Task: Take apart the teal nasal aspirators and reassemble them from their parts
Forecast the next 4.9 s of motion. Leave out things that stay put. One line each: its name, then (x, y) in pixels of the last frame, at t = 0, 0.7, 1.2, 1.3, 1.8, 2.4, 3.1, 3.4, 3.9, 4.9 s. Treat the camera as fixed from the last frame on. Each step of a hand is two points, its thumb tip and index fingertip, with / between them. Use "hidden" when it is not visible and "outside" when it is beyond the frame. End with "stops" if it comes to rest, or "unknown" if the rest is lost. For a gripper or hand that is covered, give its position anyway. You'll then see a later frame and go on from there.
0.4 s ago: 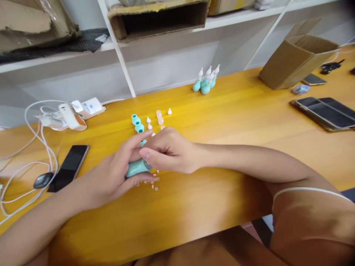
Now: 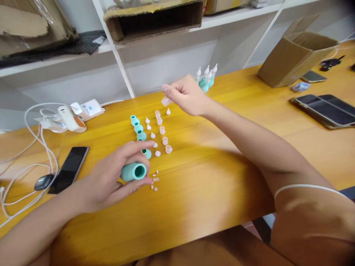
teal aspirator bulb: (133, 172) (135, 142) (144, 149) (147, 131) (186, 102) (184, 104) stops
clear plastic collar: (166, 101) (175, 108) stops
teal aspirator bulb: (205, 88) (205, 88) (205, 88) (205, 88) hidden hidden (213, 80) (158, 110) (123, 147) (133, 164)
white nozzle tip: (210, 75) (210, 75) (210, 75) (210, 75) (210, 75) (210, 75) (183, 79) (168, 82) (140, 129) (149, 155)
clear plastic collar: (208, 80) (208, 80) (208, 80) (208, 80) (208, 80) (208, 80) (180, 88) (164, 92) (135, 136) (142, 159)
left hand: (145, 176)/(154, 142) (142, 153)/(134, 130) (147, 155)/(135, 130) (141, 148)/(132, 127) (119, 142)/(130, 135) (119, 142)/(128, 134) (123, 143)/(130, 133) (133, 142)/(130, 127) (136, 146)/(137, 133) (137, 168)/(141, 166)
right hand: (160, 90)/(175, 105) (164, 91)/(176, 105) (128, 146)/(156, 146) (137, 121)/(162, 128) (177, 94)/(192, 99) (181, 91)/(193, 97) (216, 59)/(204, 66) (180, 83)/(163, 84) (135, 124)/(151, 134) (138, 152)/(159, 156)

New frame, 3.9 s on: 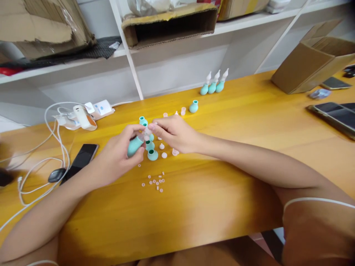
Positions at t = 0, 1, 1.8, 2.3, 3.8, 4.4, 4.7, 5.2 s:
teal aspirator bulb: (135, 146) (141, 163) hidden hidden (128, 157) (147, 175) stops
white nozzle tip: (150, 129) (157, 156) hidden hidden (157, 153) (172, 125) hidden hidden
clear plastic collar: (145, 136) (149, 159) (152, 175) (152, 174) (142, 155) (154, 177) (154, 176) (154, 173)
left hand: (145, 146)/(146, 134) (145, 167)/(148, 165) (145, 178)/(142, 179) (148, 182)/(142, 177) (146, 163)/(143, 163) (147, 179)/(146, 182) (150, 178)/(147, 181) (151, 176)/(148, 178)
right hand: (146, 125)/(161, 135) (148, 152)/(167, 157) (149, 155)/(165, 159) (150, 156)/(171, 155) (149, 148)/(166, 157) (163, 122)/(183, 128) (185, 100)/(200, 108) (174, 120)/(182, 120)

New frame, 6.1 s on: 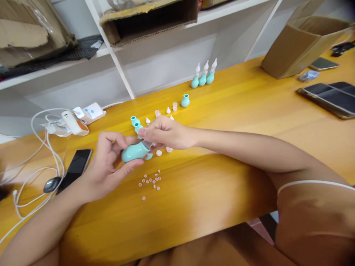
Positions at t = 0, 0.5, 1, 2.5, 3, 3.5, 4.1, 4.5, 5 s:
teal aspirator bulb: (134, 153) (143, 158) (140, 157) (189, 110) stops
clear plastic collar: (148, 144) (167, 124) (178, 113) stops
teal aspirator bulb: (195, 83) (195, 83) (195, 83) (195, 83) (194, 82) (186, 78) (125, 155) (136, 159) (138, 163)
white nozzle tip: (198, 69) (198, 69) (198, 69) (198, 69) hidden hidden (145, 139) (151, 152) (153, 158)
clear plastic collar: (197, 75) (197, 75) (197, 75) (197, 75) (195, 70) (193, 66) (139, 145) (146, 154) (147, 161)
left hand: (139, 161)/(124, 152) (145, 164)/(146, 150) (150, 163)/(144, 149) (124, 140)/(132, 137) (123, 142)/(131, 136) (130, 144)/(134, 138) (143, 152)/(139, 150) (149, 159)/(140, 159) (147, 164)/(139, 166)
right hand: (132, 128)/(156, 146) (170, 105)/(182, 107) (165, 102)/(183, 112) (183, 94)/(199, 97) (196, 71)/(192, 69) (191, 56)/(185, 68) (141, 136)/(151, 143) (144, 151)/(160, 154) (146, 158)/(162, 161)

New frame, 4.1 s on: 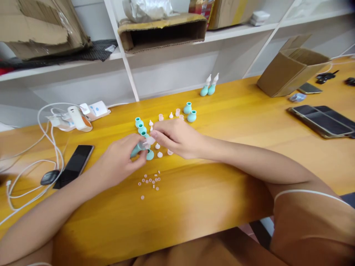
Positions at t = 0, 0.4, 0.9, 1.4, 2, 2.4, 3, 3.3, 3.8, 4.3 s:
teal aspirator bulb: (136, 151) (144, 156) (145, 160) hidden hidden hidden hidden hidden hidden (139, 159)
white nozzle tip: (151, 139) (155, 152) (156, 158) (174, 140) (186, 127) (183, 132) (183, 132) (184, 132) (184, 131) hidden
clear plastic collar: (144, 144) (149, 153) (150, 160) (150, 166) (150, 176) (150, 177) (150, 174) (151, 172) (151, 173) (147, 159)
left hand: (147, 151)/(144, 149) (153, 158)/(144, 158) (150, 163)/(142, 164) (148, 169)/(141, 172) (144, 179)/(141, 180) (143, 179)/(142, 180) (148, 176)/(143, 177) (153, 175)/(144, 175) (149, 173)/(143, 177) (152, 169)/(142, 165)
right hand: (149, 136)/(157, 143) (151, 150)/(162, 155) (151, 157)/(164, 162) (160, 155)/(173, 158) (179, 127)/(197, 128) (175, 127)/(196, 131) (179, 132)/(194, 133) stops

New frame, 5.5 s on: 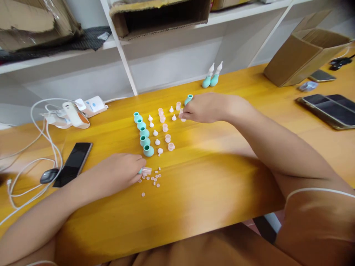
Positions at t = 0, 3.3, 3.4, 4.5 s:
teal aspirator bulb: (140, 171) (200, 113) (198, 115) (196, 118)
white nozzle tip: (183, 119) (175, 125) stops
clear plastic collar: (146, 171) (185, 119) stops
teal aspirator bulb: (206, 83) (206, 83) (206, 83) (195, 71)
white nozzle tip: (212, 69) (212, 69) (212, 69) (202, 50)
clear plastic collar: (210, 75) (210, 75) (210, 75) (200, 58)
left hand: (141, 168)/(136, 175) (107, 114)/(107, 116) (108, 115)/(109, 118) (118, 119)/(116, 118)
right hand: (179, 116)/(191, 119) (191, 111)/(212, 114) (189, 114)/(208, 117) (197, 40)/(191, 53)

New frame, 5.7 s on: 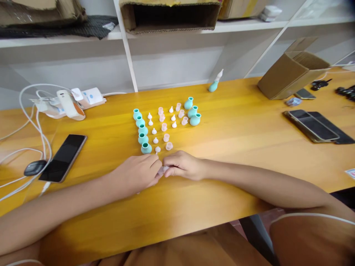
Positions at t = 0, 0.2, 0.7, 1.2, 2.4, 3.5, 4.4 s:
white nozzle tip: (165, 169) (165, 171) (166, 172) (166, 172) (175, 161) (174, 136) (174, 136)
clear plastic collar: (161, 171) (160, 172) (159, 174) (157, 173) (155, 176) hidden (185, 154)
left hand: (163, 171)/(155, 174) (158, 173)/(152, 175) (152, 176)/(150, 175) (150, 177)/(148, 175) (143, 175)/(145, 179) unknown
right hand: (163, 177)/(169, 175) (165, 184)/(165, 175) (164, 183)/(168, 170) (164, 183)/(168, 171) (175, 172)/(183, 167) (174, 139)/(190, 141) (186, 162)/(196, 161)

